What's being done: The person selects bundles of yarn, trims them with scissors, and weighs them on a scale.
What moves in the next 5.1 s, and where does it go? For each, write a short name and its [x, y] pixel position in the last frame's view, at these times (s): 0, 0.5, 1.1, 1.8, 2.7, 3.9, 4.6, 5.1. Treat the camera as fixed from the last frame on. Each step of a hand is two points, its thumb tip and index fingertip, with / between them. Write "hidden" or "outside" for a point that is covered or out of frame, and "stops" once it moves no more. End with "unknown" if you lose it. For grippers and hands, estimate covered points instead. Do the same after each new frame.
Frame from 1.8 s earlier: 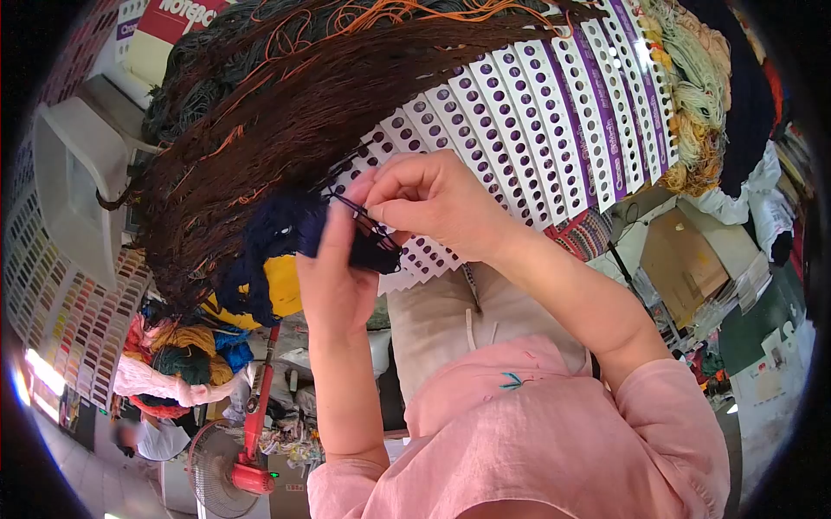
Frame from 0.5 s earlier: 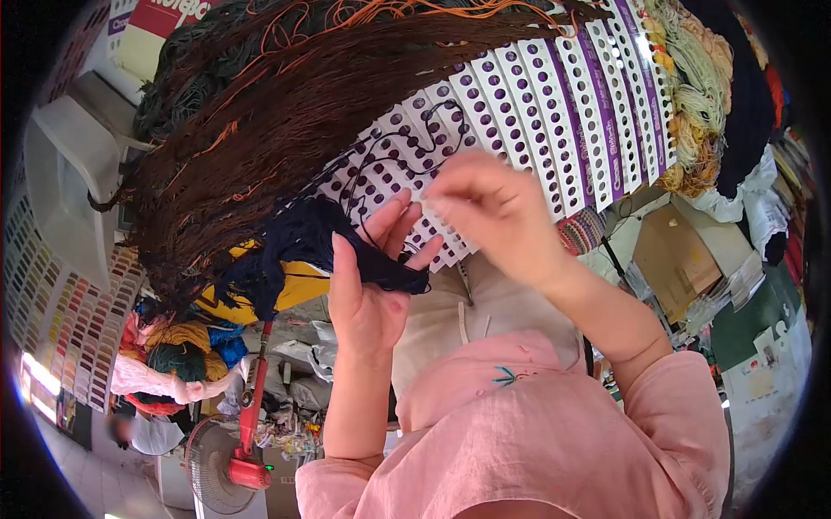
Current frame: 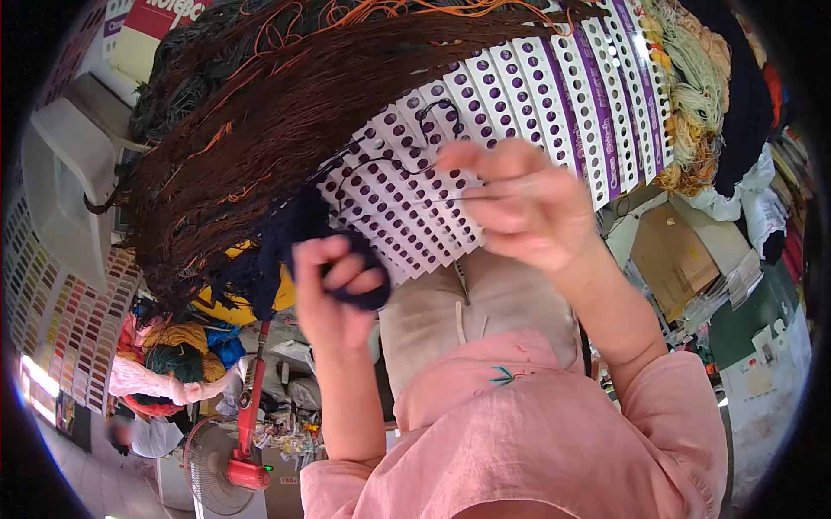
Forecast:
navy blue yarn bundle: [309, 234] [238, 295] [288, 201] [247, 269] outside [225, 473] [271, 518] [256, 504]
left hand: [304, 251]/[316, 257] [199, 332]/[200, 324] [391, 133]/[396, 130] [185, 306]/[194, 290] outside [194, 480]/[194, 473] outside [253, 518]/[265, 501]

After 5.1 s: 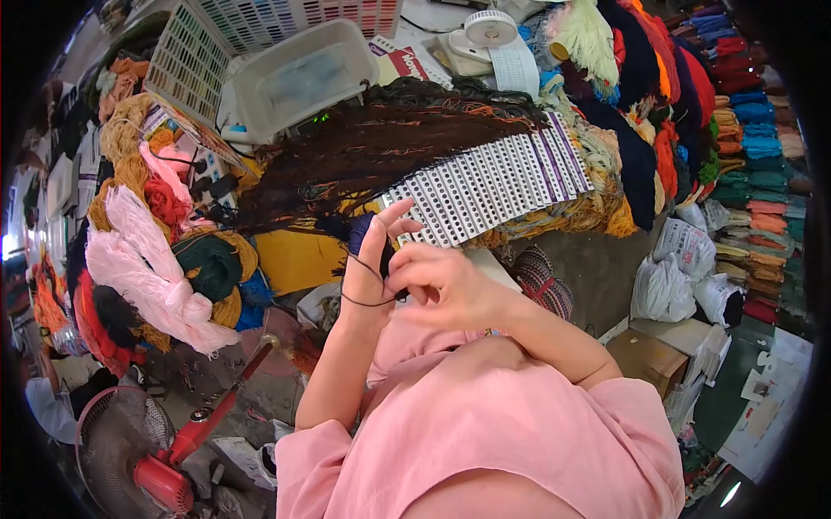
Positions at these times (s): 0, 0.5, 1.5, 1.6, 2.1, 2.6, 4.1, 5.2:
navy blue yarn bundle: [364, 239] [343, 243] [384, 212] [378, 215] [367, 182] [423, 159] [429, 155] [453, 128]
left hand: [371, 221]/[406, 207] [351, 239]/[374, 243] [388, 205]/[402, 205] [321, 211]/[323, 209] [389, 170]/[396, 168] [483, 155]/[481, 158] [481, 152]/[474, 156] [480, 131]/[491, 139]
right hand: [403, 302]/[399, 295] [557, 158]/[564, 144] [496, 199]/[497, 201] [550, 167]/[549, 170] [548, 133]/[546, 134] [492, 169]/[490, 149] [499, 144]/[494, 139] [497, 141]/[492, 144]

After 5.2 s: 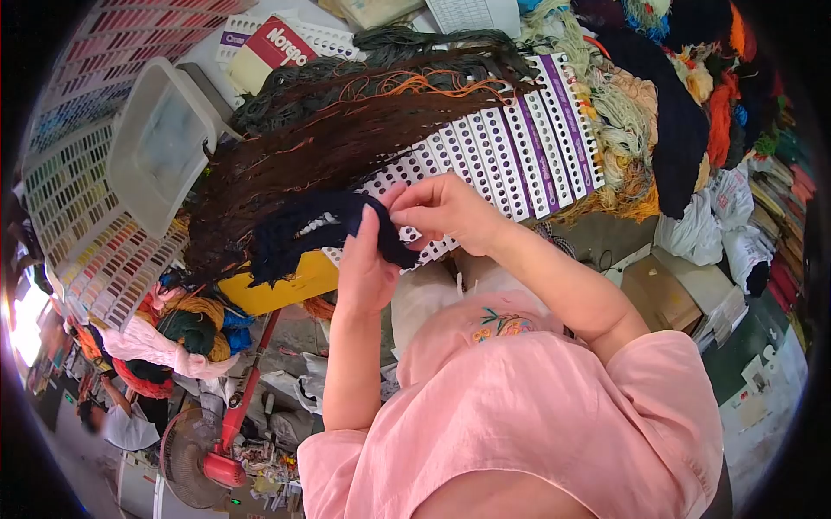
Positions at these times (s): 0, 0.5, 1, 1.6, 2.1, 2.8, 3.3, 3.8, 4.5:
navy blue yarn bundle: [318, 215] [327, 206] [277, 251] [342, 187] [339, 194] [336, 251] [340, 253] [343, 233] [341, 184]
left hand: [363, 208]/[400, 190] [395, 197]/[406, 195] [299, 237]/[298, 216] [438, 144]/[440, 148] [434, 158]/[428, 166] [361, 234]/[402, 219] [367, 231]/[416, 214] [293, 248]/[292, 244] [449, 142]/[449, 143]
right hand: [397, 216]/[392, 218] [444, 198]/[438, 200] [619, 87]/[614, 82] [447, 162]/[447, 142] [456, 145]/[447, 132] [401, 244]/[395, 246] [428, 241]/[421, 246] [604, 174]/[593, 163] [460, 166]/[458, 140]

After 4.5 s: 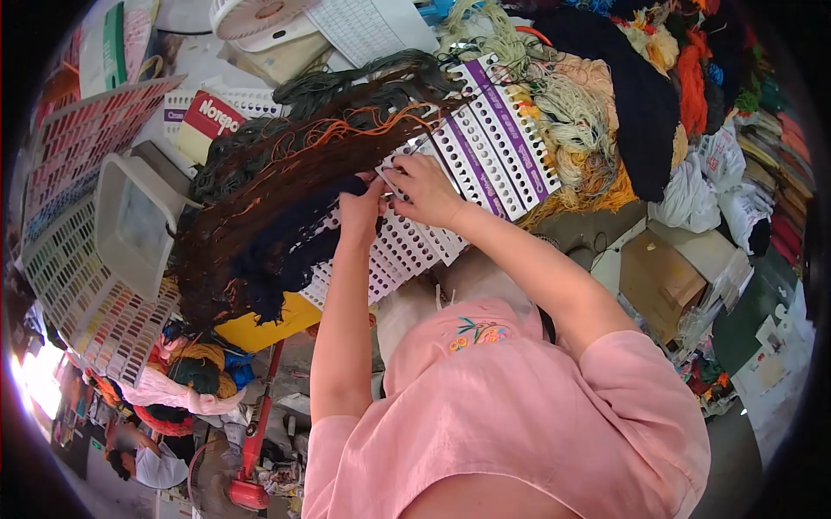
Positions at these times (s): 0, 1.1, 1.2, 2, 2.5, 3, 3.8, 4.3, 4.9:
navy blue yarn bundle: [288, 240] [255, 310] [263, 303] [254, 301] [287, 230] [284, 231] [248, 260] [267, 249] [273, 240]
left hand: [382, 178]/[384, 178] [275, 301]/[296, 284] [288, 298]/[318, 277] [220, 334]/[213, 324] [389, 175]/[391, 173] [343, 164]/[347, 156] [283, 245]/[301, 234] [339, 227]/[360, 215] [354, 190]/[362, 185]
right hand: [396, 200]/[390, 175] [377, 215]/[378, 207] [350, 262]/[354, 261] [669, 133]/[662, 132] [404, 186]/[400, 158] [409, 171]/[402, 163] [396, 179]/[394, 168] [375, 226]/[364, 230] [458, 128]/[457, 126]

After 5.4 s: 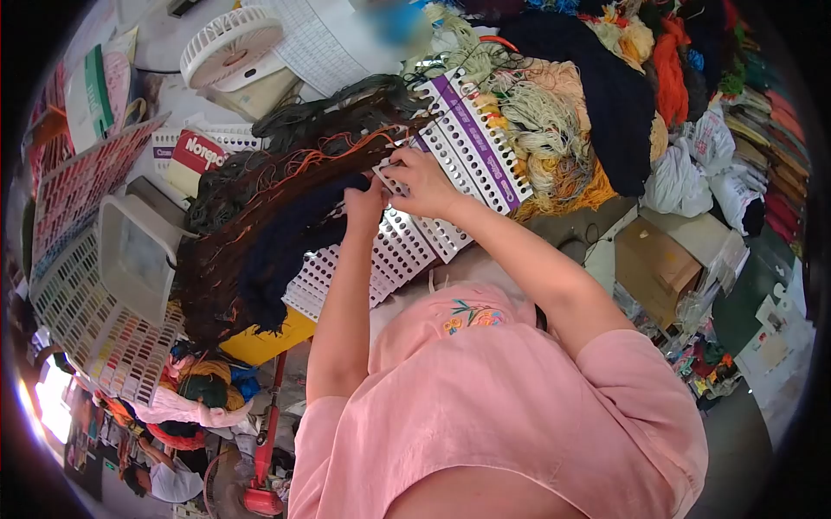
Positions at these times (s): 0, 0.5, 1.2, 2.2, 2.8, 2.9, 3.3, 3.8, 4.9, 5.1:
navy blue yarn bundle: [286, 234] [276, 261] [263, 273] [276, 230] [289, 221] [287, 221] [248, 274] [268, 272] [276, 283] [291, 248]
left hand: [381, 175]/[383, 179] [351, 191]/[351, 193] [291, 253]/[332, 231] [372, 187]/[377, 184] [361, 167]/[364, 159] [389, 175]/[394, 159] [201, 287]/[205, 278] [300, 259]/[336, 235] [307, 246]/[318, 234] [339, 223]/[358, 215]
right hand: [394, 199]/[388, 176] [399, 176]/[391, 165] [334, 270]/[333, 270] [410, 164]/[410, 158] [410, 174]/[403, 163] [412, 167]/[402, 164] [405, 171]/[398, 157] [341, 264]/[341, 267] [445, 164]/[430, 154] [363, 231]/[354, 230]

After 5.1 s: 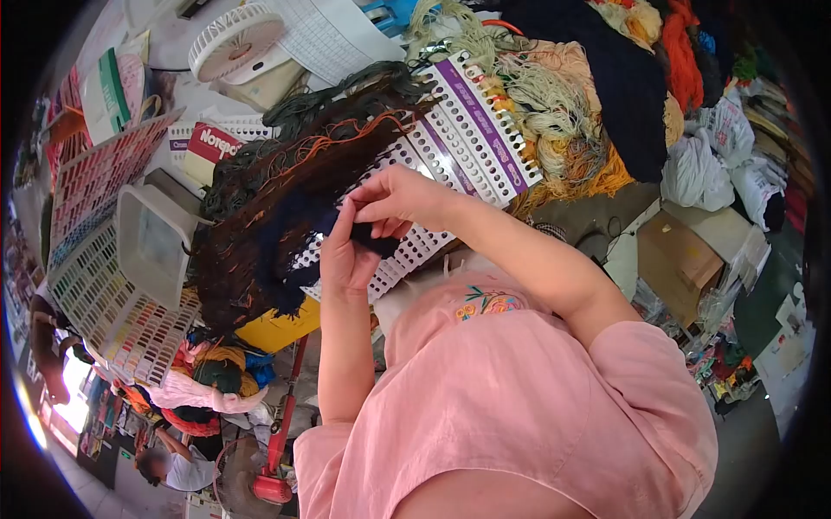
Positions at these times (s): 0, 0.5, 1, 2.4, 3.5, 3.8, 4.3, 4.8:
navy blue yarn bundle: [293, 227] [283, 267] [313, 207] [289, 253] [306, 218] [328, 190] [327, 189] [278, 259]
left hand: [341, 203]/[359, 195] [254, 287]/[253, 268] [415, 141]/[419, 142] [325, 228]/[364, 206] [384, 167]/[391, 158] [435, 126]/[437, 127] [416, 121]/[421, 108] [228, 276]/[231, 266]
right hand: [362, 209]/[356, 209] [673, 58]/[669, 59] [429, 158]/[423, 135] [362, 236]/[363, 241] [469, 100]/[468, 97] [449, 138]/[443, 116] [453, 119]/[444, 115] [446, 133]/[439, 110]

